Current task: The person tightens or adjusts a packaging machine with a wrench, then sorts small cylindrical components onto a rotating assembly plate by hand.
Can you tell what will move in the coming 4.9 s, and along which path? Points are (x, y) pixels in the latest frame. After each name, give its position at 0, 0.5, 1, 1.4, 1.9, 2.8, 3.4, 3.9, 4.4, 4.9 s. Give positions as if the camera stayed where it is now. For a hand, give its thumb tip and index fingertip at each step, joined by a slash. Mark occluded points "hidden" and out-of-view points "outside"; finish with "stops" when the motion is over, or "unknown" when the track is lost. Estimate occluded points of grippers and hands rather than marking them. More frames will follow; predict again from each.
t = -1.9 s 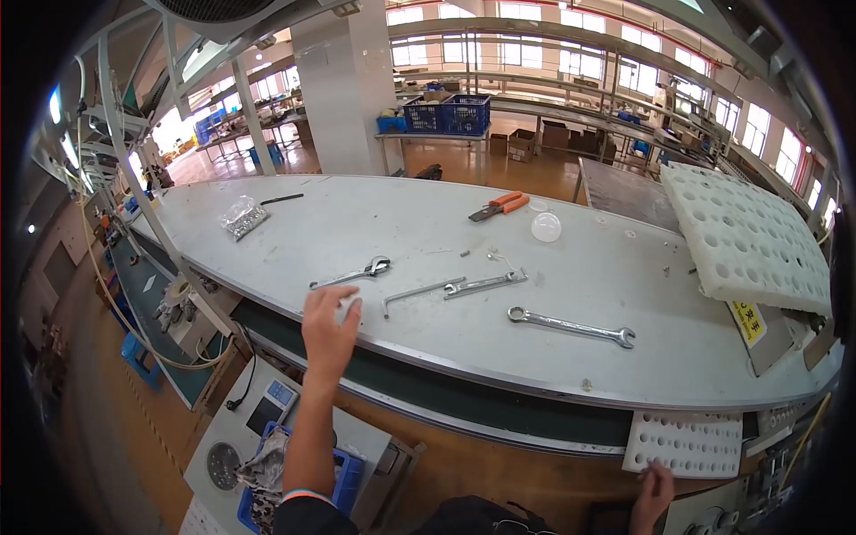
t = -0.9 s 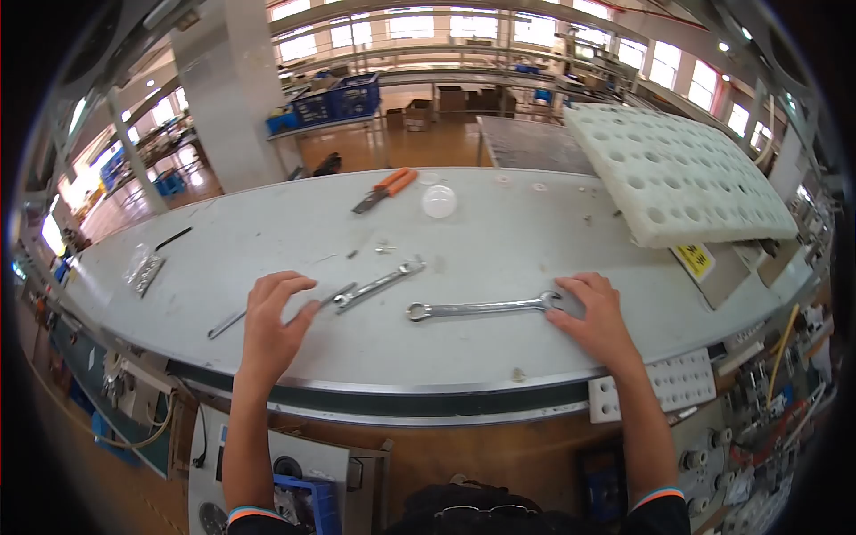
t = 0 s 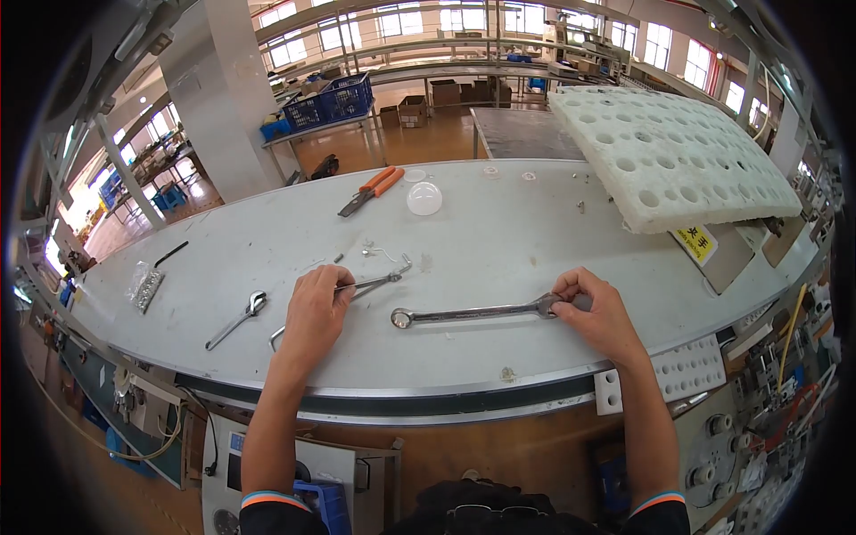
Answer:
large silver combination wrench: (476, 312) (477, 312) (475, 312) (476, 311) (475, 314) (488, 313) (556, 393) (558, 394) (556, 398) (556, 400)
small silver wrench: (366, 284) (357, 277) (343, 265) (346, 266) (358, 283) (355, 290) stops
left hand: (348, 291)/(344, 283) (345, 291)/(341, 280) (338, 280)/(330, 275) (338, 281)/(331, 277) (346, 296)/(342, 288) (435, 336)/(434, 321) (532, 437)/(549, 418) (538, 432)/(556, 415) (523, 426)/(557, 421) (525, 428)/(559, 423)
right hand: (558, 307)/(560, 295) (562, 308)/(559, 296) (567, 308)/(557, 288) (567, 308)/(555, 288) (565, 310)/(552, 294) (568, 300)/(556, 283) (576, 291)/(557, 295) (580, 282)/(558, 290) stops

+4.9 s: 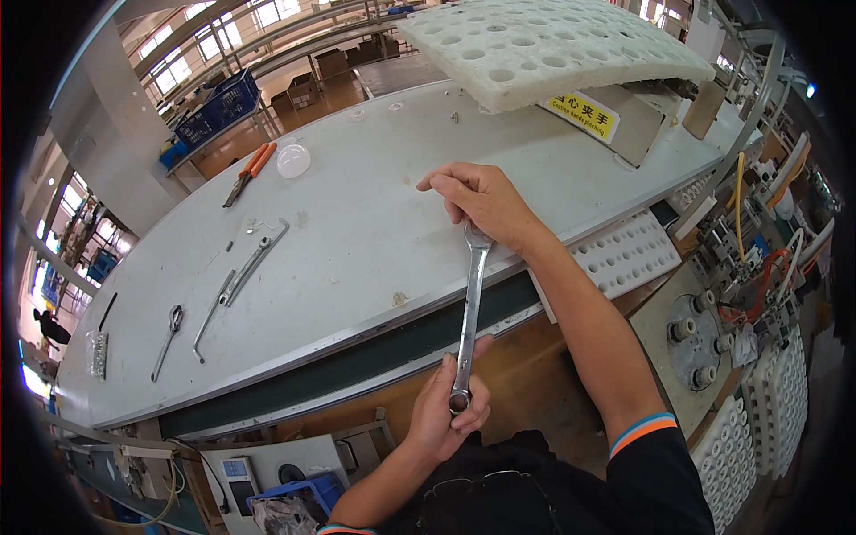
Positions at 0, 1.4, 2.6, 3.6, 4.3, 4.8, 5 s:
large silver combination wrench: (471, 316) (516, 286) (530, 280) (717, 317) (723, 319) (726, 314) (727, 313)
left hand: (442, 355)/(484, 340) (525, 313)/(549, 332) (562, 301)/(577, 323) (721, 342)/(724, 368) (728, 345)/(730, 376) stops
right hand: (436, 181)/(425, 193) (441, 178)/(428, 189) (633, 402)/(626, 389) (724, 467)/(731, 458) unknown

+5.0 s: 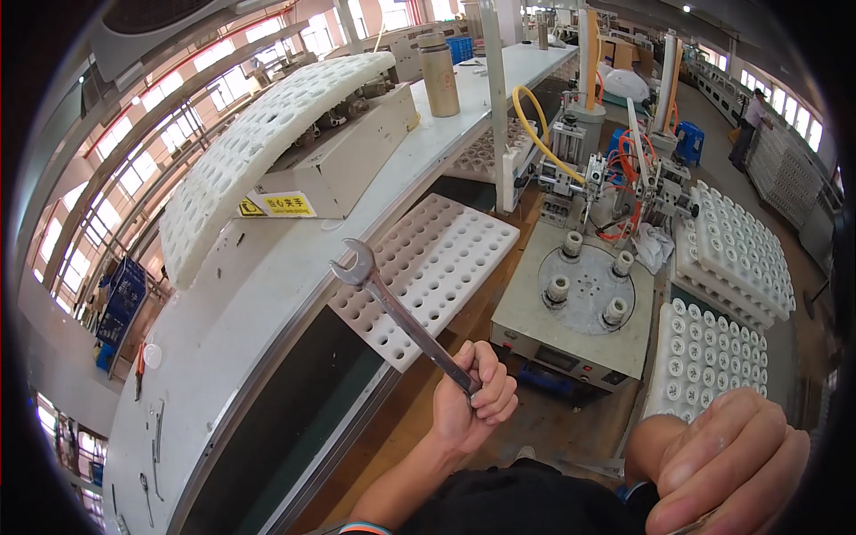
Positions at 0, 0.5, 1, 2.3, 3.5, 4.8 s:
large silver combination wrench: (408, 322) (384, 333) (384, 330) (568, 331) (606, 236) (605, 217)
left hand: (465, 341)/(480, 379) (445, 341)/(461, 378) (444, 341)/(460, 375) (563, 369)/(566, 393) (476, 248)/(473, 238) (475, 248)/(472, 239)

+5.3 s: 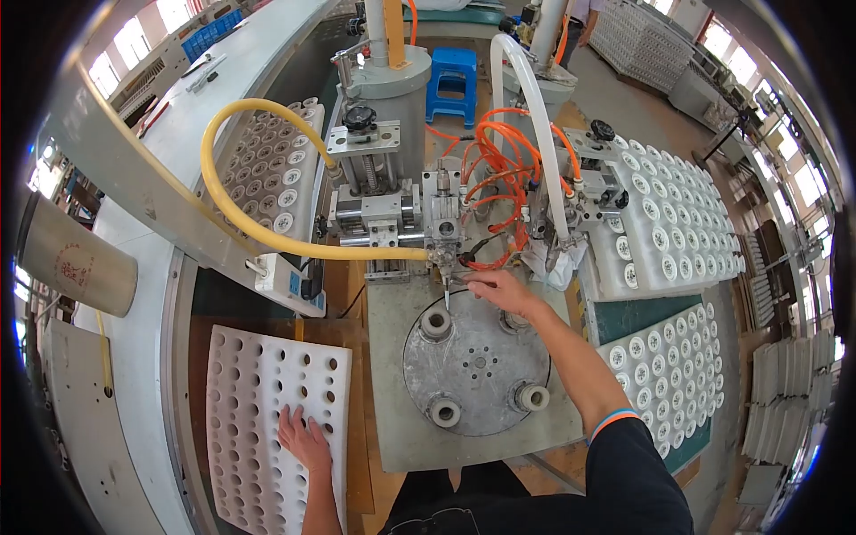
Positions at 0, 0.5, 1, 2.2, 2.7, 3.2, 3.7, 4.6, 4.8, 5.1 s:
large silver combination wrench: (471, 288) (472, 292) (470, 332) (396, 331) (472, 403) (549, 465) (577, 487) outside outside outside
right hand: (470, 287)/(465, 279) (469, 298)/(468, 288) (461, 311)/(455, 304) (424, 295)/(419, 283) unknown

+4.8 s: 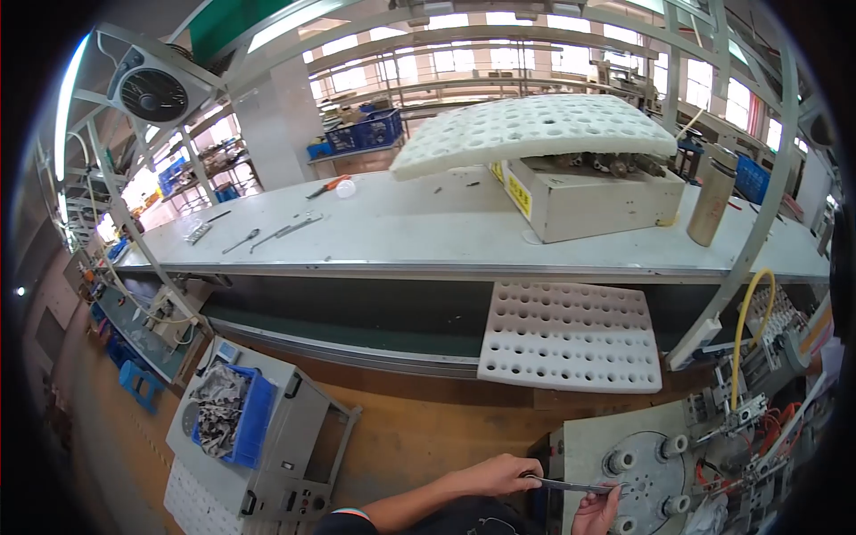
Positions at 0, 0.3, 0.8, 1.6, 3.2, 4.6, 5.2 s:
large silver combination wrench: (570, 486) (573, 481) (490, 437) (432, 351) (462, 374) hidden outside
left hand: (538, 484)/(537, 477) (539, 473)/(535, 478) (449, 439)/(447, 441) (393, 348)/(388, 367) (417, 353)/(395, 368) unknown
right hand: (619, 485)/(609, 480) (622, 492)/(612, 487) (548, 435)/(540, 424) (525, 415)/(517, 402) (458, 440)/(465, 433) unknown

